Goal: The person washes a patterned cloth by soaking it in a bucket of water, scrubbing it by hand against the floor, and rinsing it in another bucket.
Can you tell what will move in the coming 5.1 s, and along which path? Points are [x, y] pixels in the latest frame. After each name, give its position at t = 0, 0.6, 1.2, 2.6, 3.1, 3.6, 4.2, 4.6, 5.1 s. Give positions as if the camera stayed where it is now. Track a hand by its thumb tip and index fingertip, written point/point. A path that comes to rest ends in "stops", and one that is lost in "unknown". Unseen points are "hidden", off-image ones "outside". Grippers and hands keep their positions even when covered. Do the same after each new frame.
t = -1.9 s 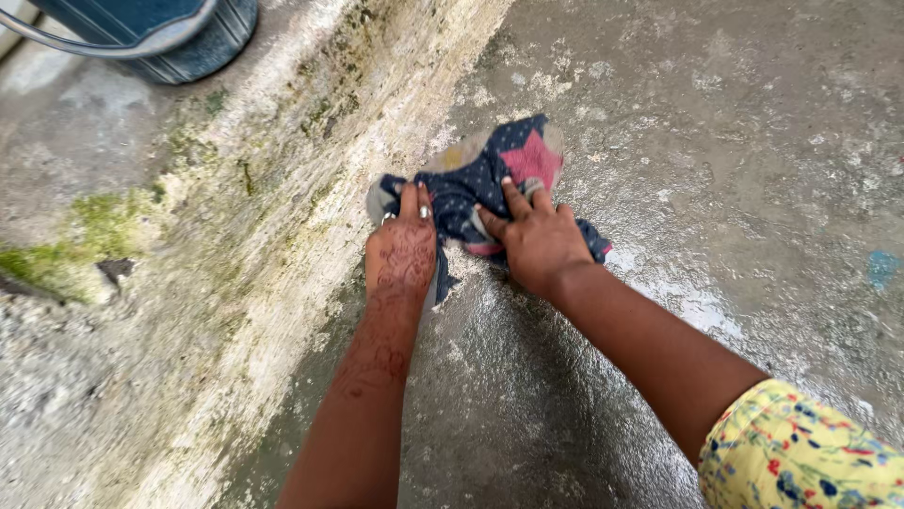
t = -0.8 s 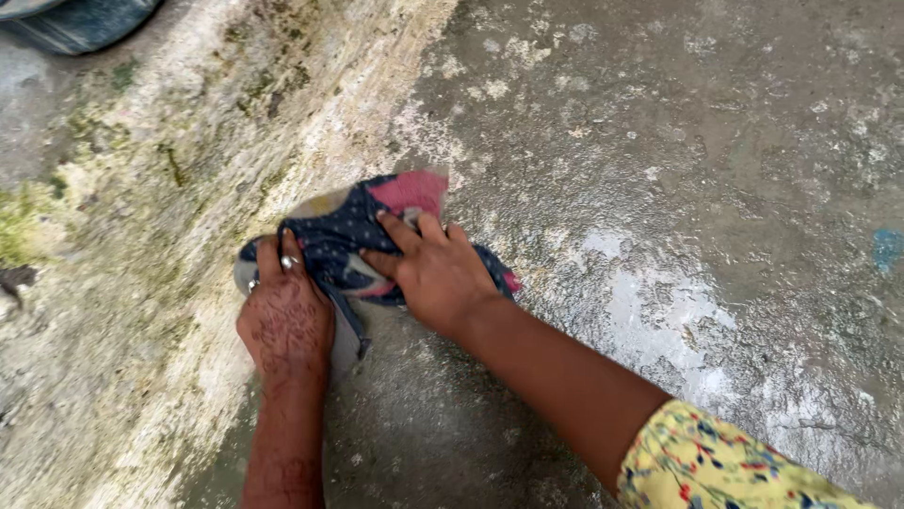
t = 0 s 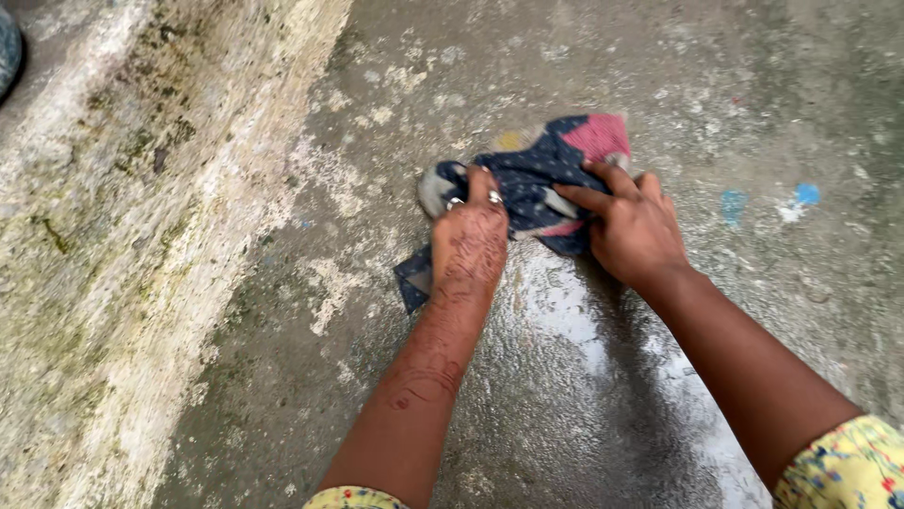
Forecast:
navy dotted cloth with pink star: [525, 187] [481, 280] [488, 288] [557, 295] [696, 302] [738, 319] [746, 327] [741, 344] [753, 333]
left hand: [480, 214]/[478, 183] [415, 317]/[412, 265] [439, 320]/[439, 266] [481, 325]/[494, 268] [652, 320]/[673, 265] [688, 333]/[715, 283] [681, 343]/[707, 289] [657, 350]/[703, 293] [691, 347]/[712, 279]
right hand: [603, 225]/[562, 190] [528, 349]/[502, 306] [559, 348]/[536, 307] [591, 379]/[575, 323] [762, 384]/[756, 334] [803, 404]/[797, 342] [830, 425]/[797, 354] [862, 438]/[788, 363] [843, 424]/[797, 357]

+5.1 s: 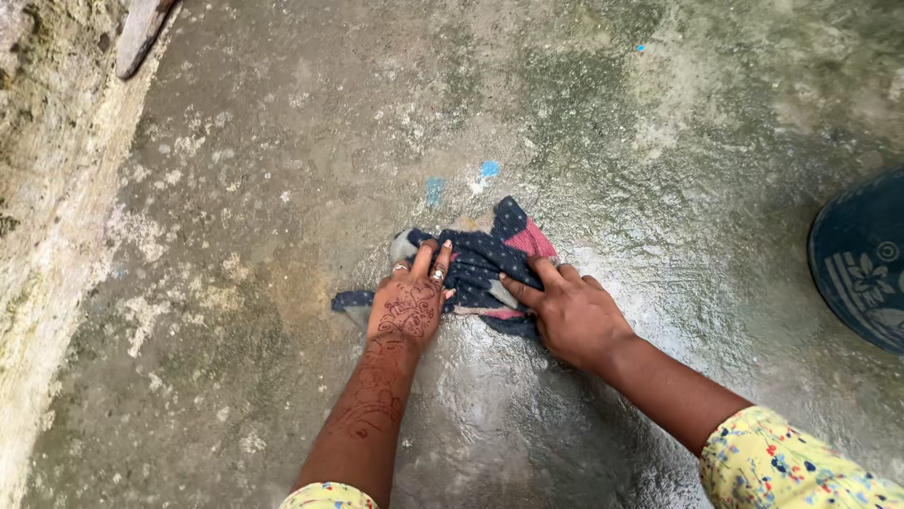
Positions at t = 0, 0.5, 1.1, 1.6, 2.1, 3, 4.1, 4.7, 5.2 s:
navy dotted cloth with pink star: [477, 269] [508, 255] [661, 290] [671, 257] [757, 309] outside outside outside outside
left hand: [448, 293]/[447, 239] [458, 286]/[450, 237] [599, 331]/[583, 274] [608, 284]/[586, 240] [660, 342]/[647, 293] [890, 428]/outside outside outside outside
right hand: [542, 314]/[506, 276] [556, 296]/[521, 264] [702, 338]/[666, 291] [706, 288]/[666, 256] [776, 351]/[739, 301] outside outside outside outside

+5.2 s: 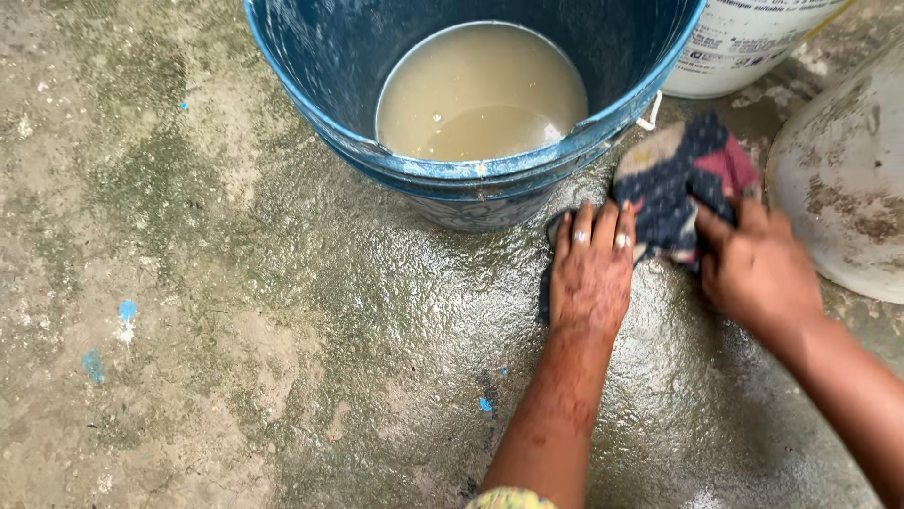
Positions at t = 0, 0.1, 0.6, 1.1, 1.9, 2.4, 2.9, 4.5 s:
navy dotted cloth with pink star: [667, 195] [673, 222] [669, 186] [624, 193] [708, 149] stops
large blue bucket with flower print: [477, 96] [477, 96] [477, 96] [477, 96] [425, 39] [245, 86] [219, 119] [219, 119]
white paint bucket with yellow stripe: [749, 40] [749, 40] [749, 40] [749, 40] [749, 40] [749, 40] [749, 40] outside
left hand: [639, 251]/[624, 205] [626, 277]/[623, 228] [635, 233]/[619, 192] [573, 243]/[559, 227] [262, 65]/[292, 90] [82, 137]/[124, 139] [52, 23]/outside outside
right hand: [709, 254]/[700, 213] [714, 288]/[702, 242] [710, 242]/[699, 212] [648, 171]/[650, 137] outside/[579, 5] [381, 15]/[376, 16] [471, 9]/outside [624, 10]/outside

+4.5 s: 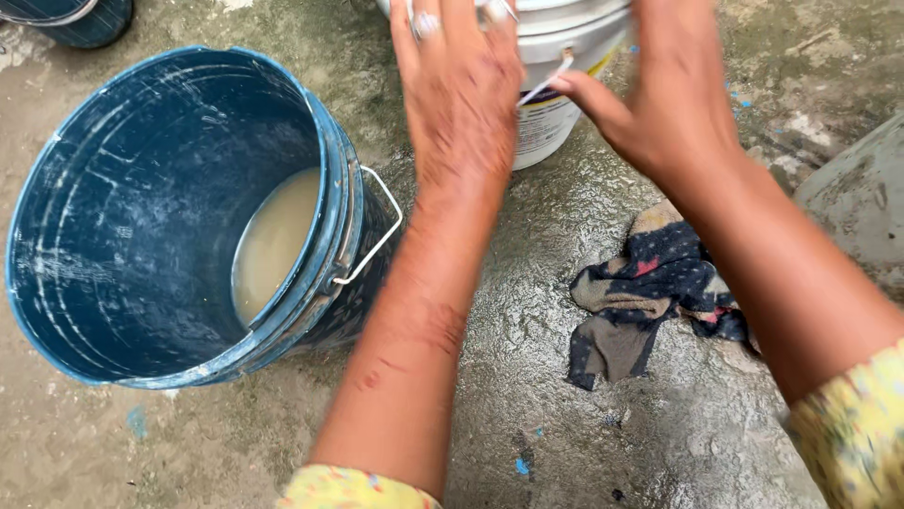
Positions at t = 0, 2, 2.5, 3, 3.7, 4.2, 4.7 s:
navy dotted cloth with pink star: [657, 290] [650, 86] [665, 84] [698, 116] [725, 223] [670, 170] [545, 232]
white paint bucket with yellow stripe: [523, 71] [537, 85] stops
left hand: [505, 51]/outside [642, 107]/[642, 77] [659, 127]/[677, 82] [675, 171]/[692, 128] [672, 282]/[672, 241] [594, 232]/[590, 194] [503, 325]/[493, 271]

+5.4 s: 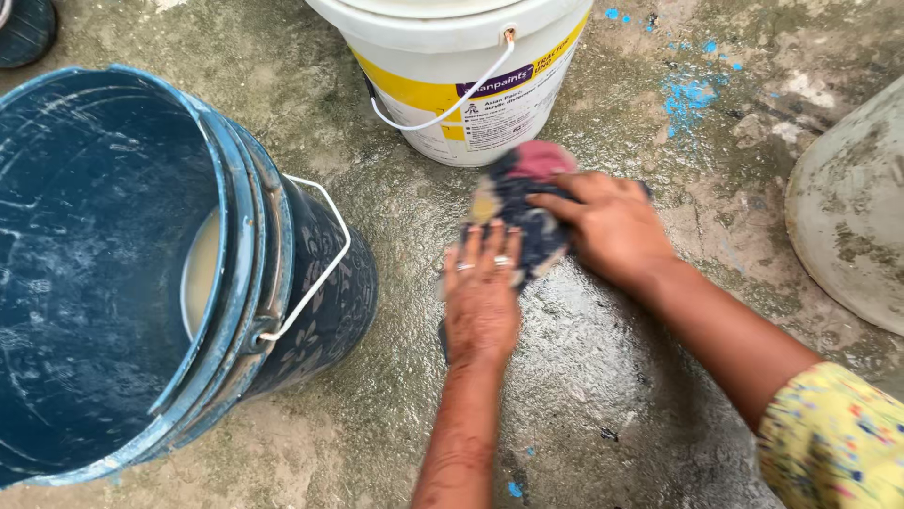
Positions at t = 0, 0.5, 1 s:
navy dotted cloth with pink star: [523, 212] [652, 234] [537, 243]
left hand: [501, 285]/[514, 231] [620, 293]/[639, 254] [489, 309]/[505, 269]
right hand: [570, 231]/[537, 198] [709, 280]/[682, 230] [566, 289]/[538, 246]

